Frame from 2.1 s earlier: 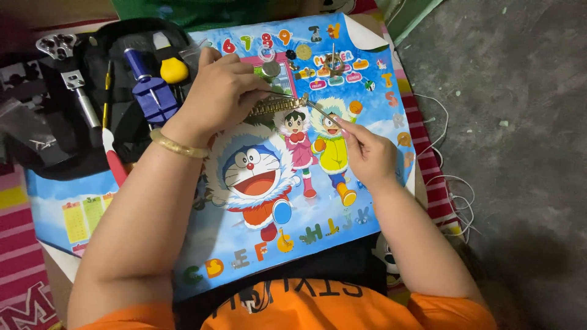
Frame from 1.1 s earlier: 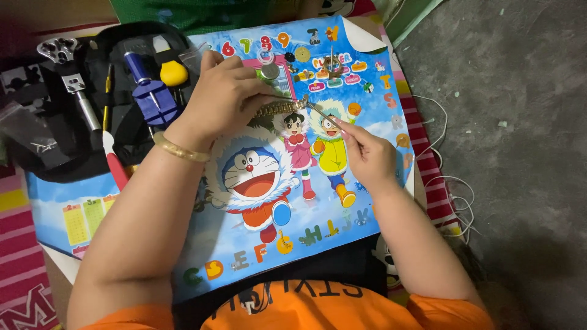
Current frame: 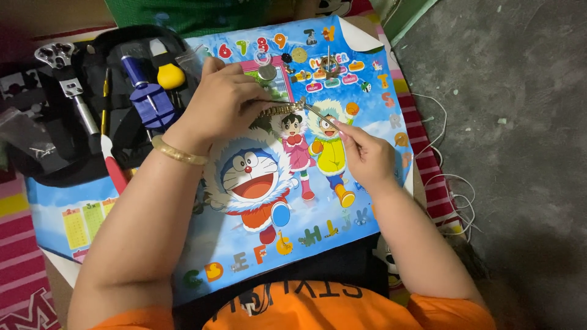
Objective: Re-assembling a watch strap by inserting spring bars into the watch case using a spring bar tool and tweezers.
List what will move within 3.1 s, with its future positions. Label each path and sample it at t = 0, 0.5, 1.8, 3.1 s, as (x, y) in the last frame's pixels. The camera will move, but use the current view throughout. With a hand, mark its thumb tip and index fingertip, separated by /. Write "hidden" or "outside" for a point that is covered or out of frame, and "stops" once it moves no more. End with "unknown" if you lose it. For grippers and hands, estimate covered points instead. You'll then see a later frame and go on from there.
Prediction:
metal tweezers: (269, 101) (260, 95) (262, 98) (256, 87)
left hand: (268, 103)/(268, 101) (262, 99)/(261, 96) (263, 101)/(263, 97) (262, 93)/(260, 88)

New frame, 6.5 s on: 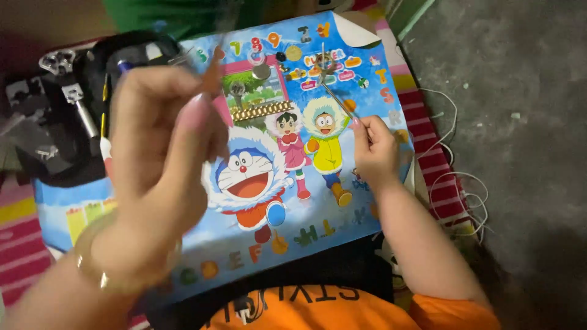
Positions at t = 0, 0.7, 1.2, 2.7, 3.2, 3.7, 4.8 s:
metal tweezers: (218, 50) (210, 143) (212, 139) (205, 135) (208, 134) stops
small metal watchmaker's hammer: (341, 104) (295, 135) (268, 129) stops
left hand: (195, 112)/(200, 111) (203, 144)/(202, 144) (204, 142)/(204, 144) (201, 143)/(199, 138) (203, 140)/(203, 137) stops
right hand: (356, 124)/(356, 136) (317, 143)/(297, 133) (297, 143)/(273, 133) (299, 140)/(277, 127) stops

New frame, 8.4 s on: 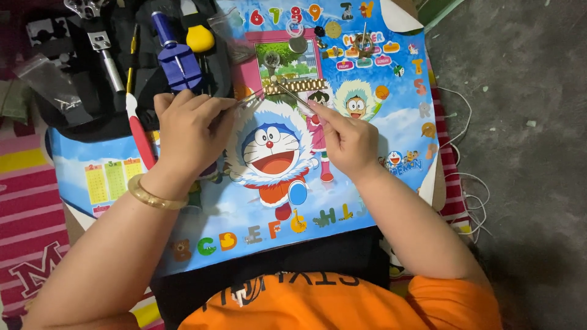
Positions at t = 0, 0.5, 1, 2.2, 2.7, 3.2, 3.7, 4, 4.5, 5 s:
small metal watchmaker's hammer: (299, 99) (299, 98) (297, 101) (295, 103) (294, 103) (294, 103) (295, 104) (295, 103) (295, 103) (325, 92)
right hand: (330, 120)/(313, 106) (329, 118)/(313, 106) (327, 119)/(311, 106) (323, 119)/(305, 107) (322, 119)/(307, 106) (321, 119)/(305, 106) (323, 119)/(306, 106) (322, 119)/(306, 106) (323, 119)/(305, 104) (341, 110)/(329, 93)

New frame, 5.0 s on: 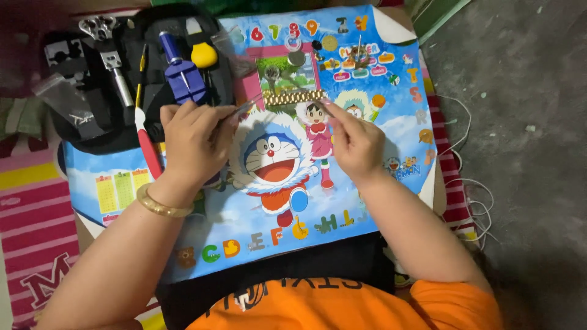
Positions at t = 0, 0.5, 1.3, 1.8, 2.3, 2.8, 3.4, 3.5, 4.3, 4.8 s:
metal tweezers: (238, 109) (245, 117) (238, 112) (230, 114) (233, 115) (248, 127) (248, 142) (252, 143) (253, 138) (251, 136)
small metal watchmaker's hammer: (323, 103) (399, 107) (382, 156) (382, 156) (382, 156) (368, 147) (383, 134) (451, 106) (322, 95) (298, 131)
left hand: (234, 114)/(238, 113) (235, 126)/(240, 120) (230, 120)/(234, 115) (225, 116)/(226, 109) (228, 123)/(229, 111) (235, 135)/(240, 127) (241, 144)/(244, 138) (245, 146)/(247, 140) (242, 143)/(242, 138) (243, 141)/(241, 137)
right hand: (338, 119)/(327, 104) (409, 118)/(404, 108) outside (359, 234)/(333, 207) (388, 178)/(385, 166) (377, 185)/(380, 160) (388, 170)/(388, 132) (404, 154)/(421, 125) (339, 114)/(328, 99) (330, 140)/(312, 132)

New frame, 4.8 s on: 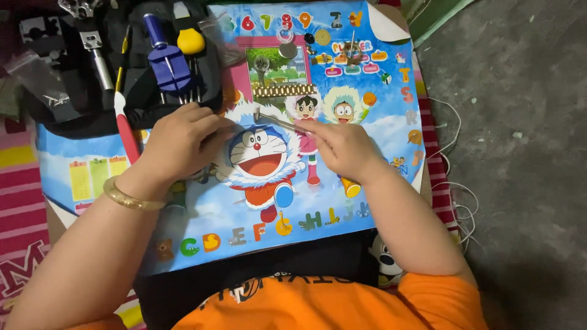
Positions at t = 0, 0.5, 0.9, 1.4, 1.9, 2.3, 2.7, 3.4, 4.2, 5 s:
metal tweezers: (238, 126) (231, 126) (215, 106) (223, 105) (227, 105) (227, 105) (225, 107) (224, 108) (230, 104) (230, 103)
small metal watchmaker's hammer: (287, 125) (287, 131) (289, 133) (289, 100) stops
left hand: (230, 131)/(228, 128) (227, 129)/(225, 122) (209, 106)/(209, 104) (220, 111)/(217, 107) (217, 110)/(215, 107) (217, 110)/(216, 108) (216, 111)/(215, 110) (216, 111)/(217, 108) (221, 108)/(219, 107) (221, 109)/(220, 109)
right hand: (319, 135)/(302, 126) (312, 133)/(299, 129) (313, 129)/(304, 127) (315, 117)/(304, 110) (311, 118)/(304, 110) (312, 117)/(304, 109) (311, 118)/(304, 108) stops

